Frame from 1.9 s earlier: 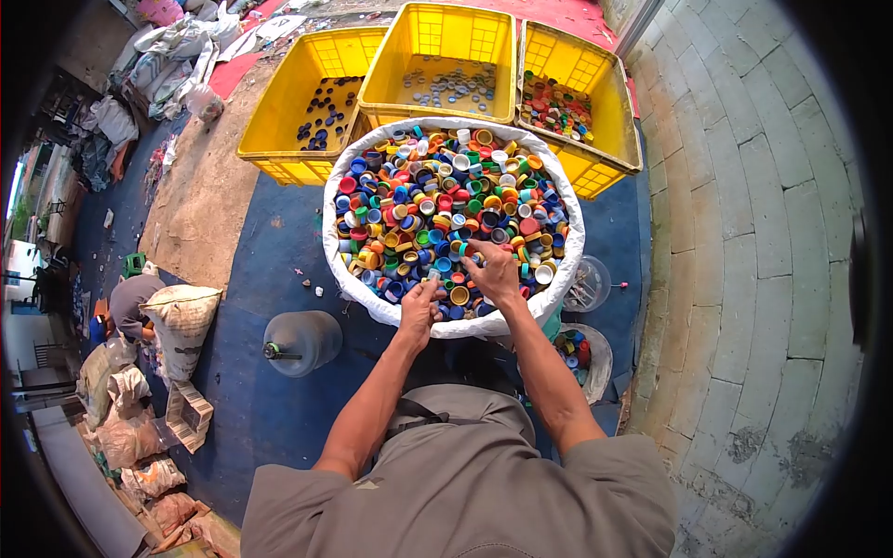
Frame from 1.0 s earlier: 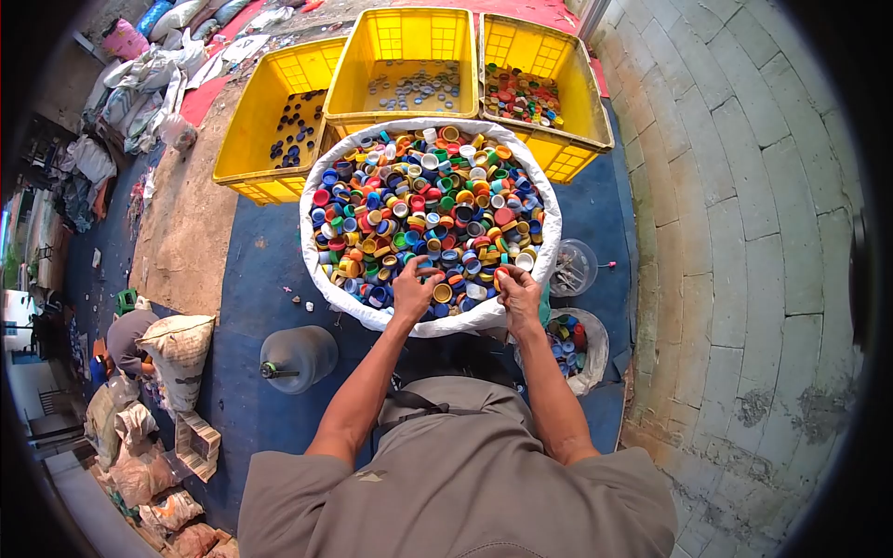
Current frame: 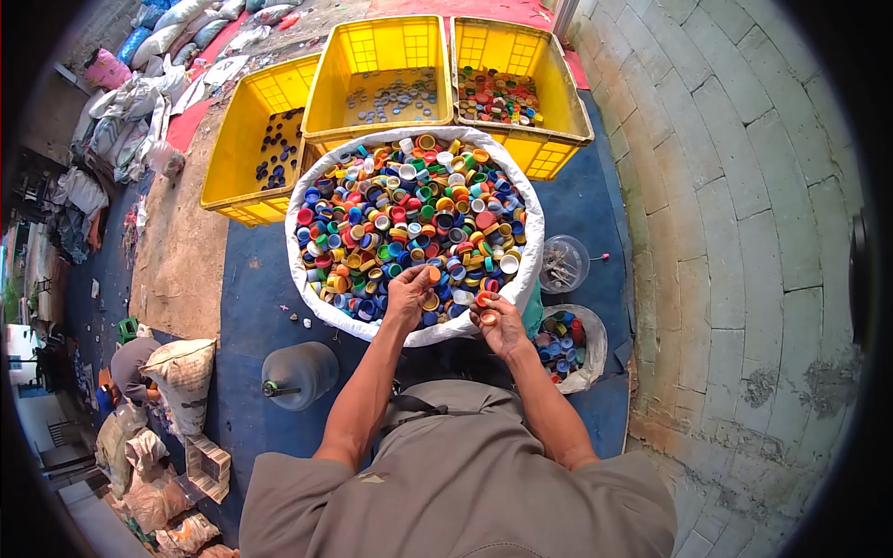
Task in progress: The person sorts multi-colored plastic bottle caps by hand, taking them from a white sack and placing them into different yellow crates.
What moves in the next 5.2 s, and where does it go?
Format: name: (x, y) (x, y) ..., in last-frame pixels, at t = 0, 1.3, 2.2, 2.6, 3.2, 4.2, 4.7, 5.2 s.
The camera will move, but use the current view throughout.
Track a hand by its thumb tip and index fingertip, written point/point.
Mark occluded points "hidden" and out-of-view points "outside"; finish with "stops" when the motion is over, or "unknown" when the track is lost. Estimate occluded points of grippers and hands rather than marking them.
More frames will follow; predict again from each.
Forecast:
red and orange bottle caps: (486, 307) (498, 270) hidden hidden hidden hidden hidden hidden
orange bottle cap: (433, 275) (464, 252) hidden hidden hidden hidden hidden hidden
bunch of white and blue bottle caps: (509, 264) (509, 264) (509, 264) (509, 264) (508, 263) (509, 322) (507, 322) (502, 278)
left hand: (427, 270)/(430, 267) (460, 249)/(464, 245) (383, 225)/(394, 224) (402, 301)/(402, 302) (420, 310)/(419, 310) (450, 254)/(443, 238) (456, 250)/(446, 240) (421, 272)/(426, 259)
right hand: (488, 300)/(485, 294) (503, 291)/(499, 263) (527, 252)/(534, 243) (502, 293)/(512, 282) (506, 281)/(515, 252) (522, 315)/(507, 300) (515, 319)/(504, 303) (495, 257)/(500, 268)

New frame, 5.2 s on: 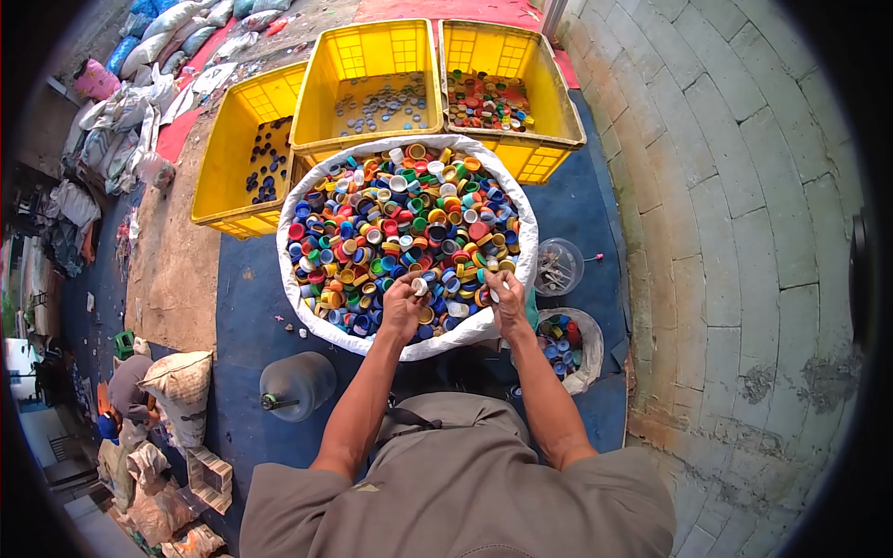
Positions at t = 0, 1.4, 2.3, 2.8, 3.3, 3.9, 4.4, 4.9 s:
bunch of white and blue bottle caps: (497, 292) (485, 292) (483, 297) (487, 292) (498, 317) (498, 320) (506, 299) (520, 93)
bunch of white bottle caps: (419, 287) (392, 250) (404, 242) (421, 281) (438, 321) (437, 309) (460, 278) (502, 93)
left hand: (415, 287)/(420, 273) (404, 254)/(394, 236) (412, 241)/(403, 226) (410, 273)/(414, 278) (441, 327)/(436, 309) (436, 301)/(440, 298) (452, 262)/(465, 261) (422, 139)/(438, 147)
right hand: (489, 271)/(494, 281) (478, 274)/(491, 275) (466, 289)/(480, 288) (464, 282)/(476, 291) (480, 309)/(491, 314) (506, 311)/(494, 290) (513, 305)/(500, 279) (547, 175)/(543, 167)

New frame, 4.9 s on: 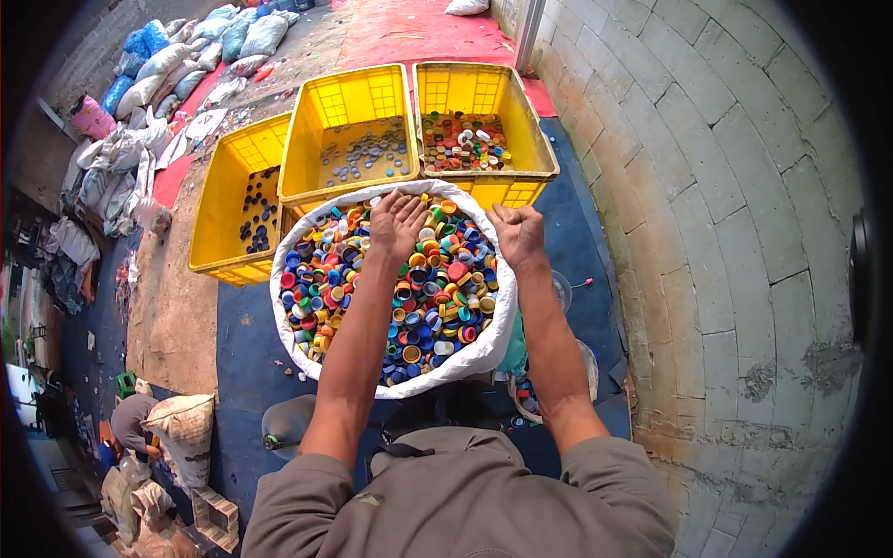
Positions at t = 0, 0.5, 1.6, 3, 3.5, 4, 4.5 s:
bunch of dark blue bottle caps: hidden hidden hidden (384, 364) (377, 383) (363, 347) hidden
bunch of dark blue bottle caps: hidden hidden hidden hidden hidden (448, 361) (456, 379)
left hand: (393, 191)/(410, 195) (350, 347)/(366, 349) (372, 376)/(375, 376) (396, 360)/(388, 351) (371, 368)/(371, 366) (379, 346)/(367, 339) (388, 325)/(382, 305)
right hand: (511, 214)/(511, 204) (463, 352)/(470, 347) (425, 340)/(425, 315) (438, 361)/(439, 340) (429, 350)/(419, 327) (432, 348)/(444, 330) (442, 363)/(451, 345)

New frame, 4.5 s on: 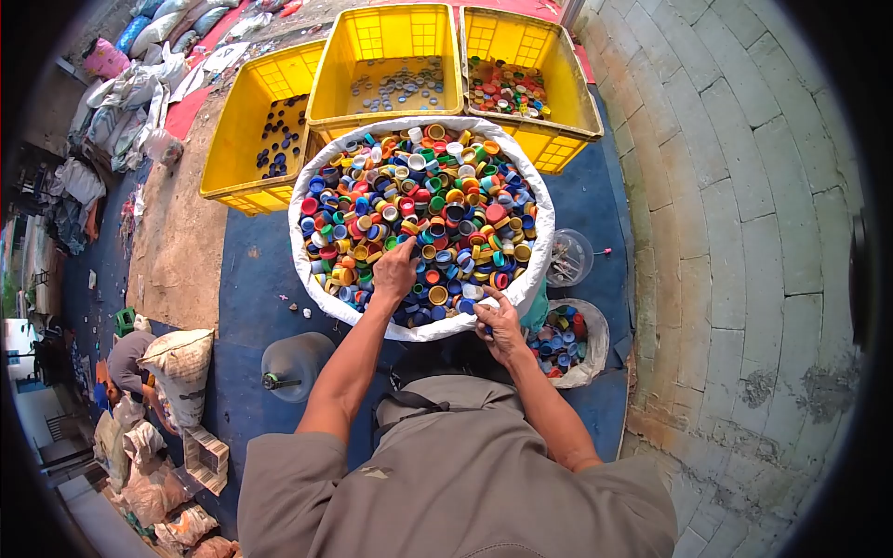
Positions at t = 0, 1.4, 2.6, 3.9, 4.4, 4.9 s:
bunch of dark blue bottle caps: hidden (396, 271) (376, 291) hidden hidden hidden
bunch of dark blue bottle caps: (487, 326) (473, 319) (438, 295) hidden hidden hidden
left hand: (418, 261)/(414, 239) (409, 263)/(403, 253) (360, 282)/(373, 272) (326, 269)/(321, 264) (347, 296)/(330, 282) (352, 296)/(341, 288)
right hand: (476, 308)/(484, 290) (461, 305)/(465, 290) (450, 307)/(431, 276) (412, 306)/(416, 289) (429, 293)/(431, 274) (451, 303)/(451, 284)

